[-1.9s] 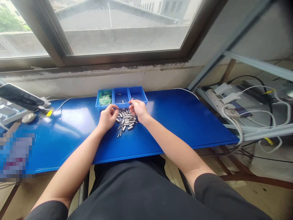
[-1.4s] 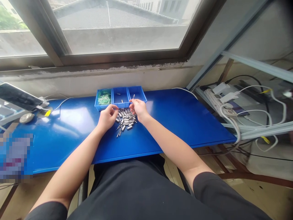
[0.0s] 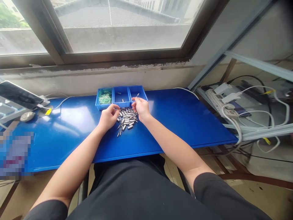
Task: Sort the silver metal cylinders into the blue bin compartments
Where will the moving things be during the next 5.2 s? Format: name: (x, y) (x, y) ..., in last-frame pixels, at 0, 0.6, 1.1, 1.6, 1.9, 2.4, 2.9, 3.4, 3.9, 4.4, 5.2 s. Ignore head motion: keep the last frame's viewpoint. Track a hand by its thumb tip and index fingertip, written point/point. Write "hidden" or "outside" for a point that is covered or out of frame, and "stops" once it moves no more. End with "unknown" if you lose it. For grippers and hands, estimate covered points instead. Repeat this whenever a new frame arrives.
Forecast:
right hand: (135, 99)/(132, 100) (118, 120)/(116, 120) (118, 122)/(117, 122) (119, 121)/(117, 122) (120, 122)/(116, 123) (118, 123)/(116, 124) (116, 112)/(120, 108) (118, 106)/(122, 106) (118, 105)/(120, 106) stops

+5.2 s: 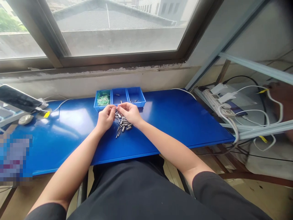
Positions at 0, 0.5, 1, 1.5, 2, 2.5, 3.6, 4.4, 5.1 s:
silver metal cylinder: (116, 107) (117, 108) (118, 106) (118, 107) (116, 108) (116, 107) (117, 108) (119, 107) (121, 101)
right hand: (116, 108)/(118, 108) (115, 109)/(118, 108) (116, 107)/(119, 108) (116, 107)/(118, 109) (115, 109)/(116, 108) (115, 108)/(117, 109) (116, 108)/(119, 108) (117, 106)/(120, 108) (122, 103)/(121, 101)

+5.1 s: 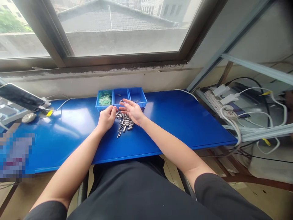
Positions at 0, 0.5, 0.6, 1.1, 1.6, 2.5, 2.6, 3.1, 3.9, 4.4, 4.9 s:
small silver metal cylinder: hidden hidden hidden hidden hidden hidden hidden (119, 117) (120, 109) stops
left hand: (115, 108)/(117, 112) (109, 108)/(110, 106) (108, 109)/(110, 106) (109, 110)/(112, 107) (112, 111)/(114, 108) (112, 112)/(115, 108) (112, 112)/(115, 108) (113, 112)/(115, 108) (115, 110)/(113, 105) (117, 110)/(115, 106) (116, 110)/(116, 106)
right hand: (122, 104)/(122, 101) (121, 115)/(117, 112) (121, 116)/(115, 114) (118, 119)/(114, 116) (119, 118)/(114, 116) (118, 122)/(114, 119) (117, 123)/(114, 119) (119, 119)/(117, 116) (118, 109)/(122, 108) (119, 109)/(122, 108) (120, 110)/(120, 109)

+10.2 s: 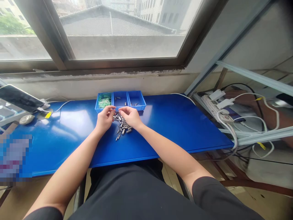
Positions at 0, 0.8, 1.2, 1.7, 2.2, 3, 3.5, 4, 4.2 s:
left hand: (115, 110)/(115, 108) (117, 111)/(116, 112) (116, 111)/(115, 116) (117, 112)/(117, 112) (116, 111)/(116, 115) (115, 111)/(115, 110) (115, 111)/(115, 113) (115, 110)/(115, 113) (115, 110)/(114, 116)

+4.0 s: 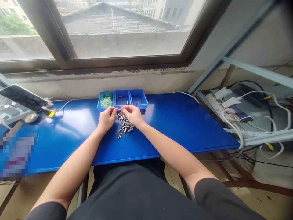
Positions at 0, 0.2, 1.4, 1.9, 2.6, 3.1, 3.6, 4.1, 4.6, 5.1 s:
small silver metal cylinder: (121, 109) (120, 109) (119, 110) (121, 109) (122, 109) (135, 101) (132, 101) hidden hidden hidden
right hand: (121, 109)/(121, 110) (120, 110)/(120, 110) (120, 111)/(118, 111) (121, 109)/(120, 109) (120, 108)/(121, 114) (135, 100)/(134, 106) (129, 101)/(130, 109) (123, 118)/(128, 118) (124, 120)/(124, 119) (122, 114)/(125, 114)

